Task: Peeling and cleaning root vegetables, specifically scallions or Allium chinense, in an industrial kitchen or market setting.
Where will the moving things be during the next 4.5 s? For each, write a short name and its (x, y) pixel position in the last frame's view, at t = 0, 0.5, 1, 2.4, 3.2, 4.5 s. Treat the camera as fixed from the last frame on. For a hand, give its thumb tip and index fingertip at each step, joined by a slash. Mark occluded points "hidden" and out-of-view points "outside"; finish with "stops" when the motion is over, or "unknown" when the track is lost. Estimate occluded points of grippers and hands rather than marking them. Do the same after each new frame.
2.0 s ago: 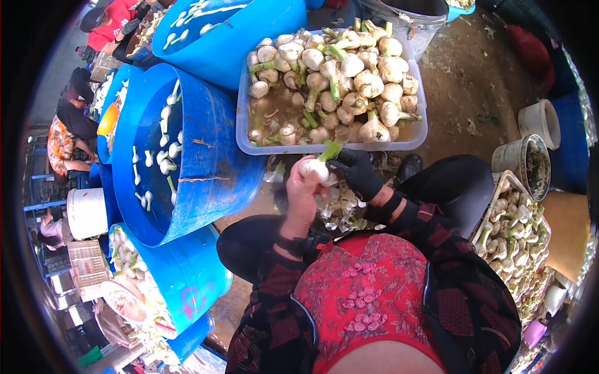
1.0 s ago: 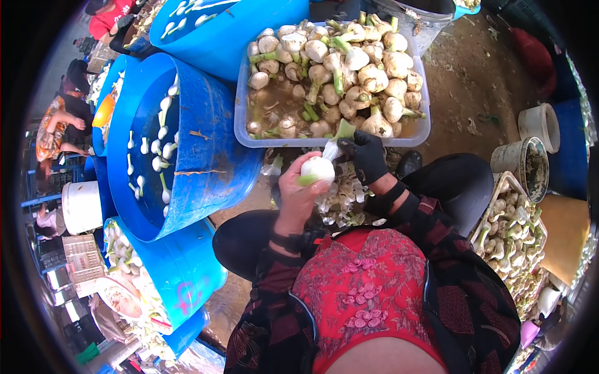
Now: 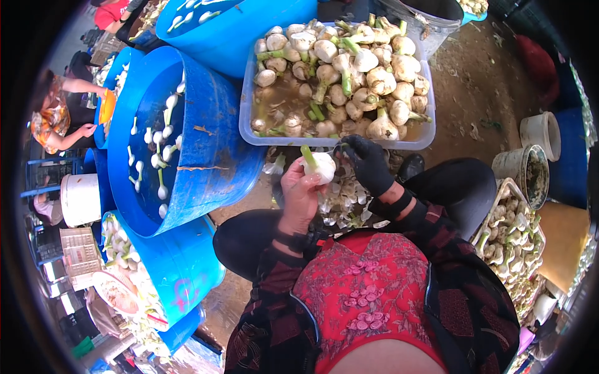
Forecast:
garlic bulb with green stem: (319, 167) (320, 170) (315, 169) (333, 174) outside hidden
left hand: (319, 176)/(316, 153) (323, 176)/(315, 157) (320, 174)/(317, 153) (327, 170)/(331, 185) (309, 158)/(317, 166) (345, 174)/(339, 182)
right hand: (340, 152)/(340, 144) (338, 161)/(338, 155) (338, 162)/(339, 159) (320, 157)/(327, 152) outside (205, 53)/(211, 55)

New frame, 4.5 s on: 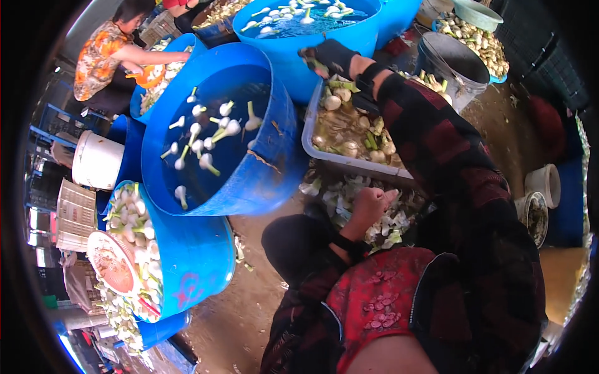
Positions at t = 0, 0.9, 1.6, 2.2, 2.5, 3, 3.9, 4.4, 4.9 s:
garlic bulb with long green stem: hidden (363, 159) (351, 175) (372, 182) (372, 184) (369, 186) (367, 183) (371, 187) (378, 185)
left hand: (393, 196)/(385, 204) (363, 164)/(360, 157) (343, 173)/(350, 169) (359, 178)/(369, 177) (356, 173)/(373, 176) (356, 174)/(379, 183) (352, 185)/(378, 178) (372, 192)/(368, 173) (381, 195)/(377, 175)
right hand: (303, 61)/(305, 65) (352, 135)/(353, 146) (372, 214)/(373, 204) (379, 170)/(374, 165) (378, 176)/(373, 167) (382, 183)/(379, 175) (381, 185)/(382, 181) (381, 182)/(378, 166) (385, 176)/(384, 174)

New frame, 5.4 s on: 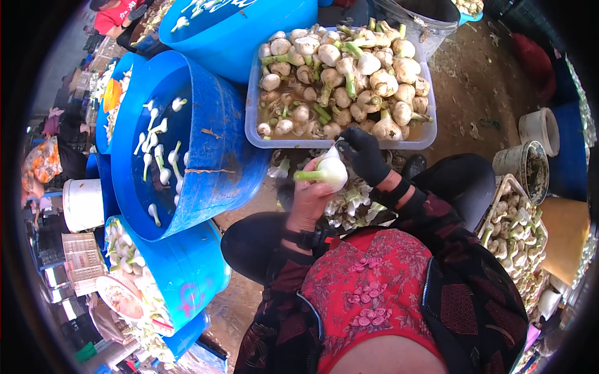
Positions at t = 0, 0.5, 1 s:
garlic bulb with long green stem: (330, 173) (305, 176) (321, 181)
left hand: (328, 186)/(326, 156) (290, 165)/(301, 158) (312, 180)/(312, 171)
right hand: (338, 144)/(342, 139) (366, 139)/(355, 137) (329, 176)/(333, 171)

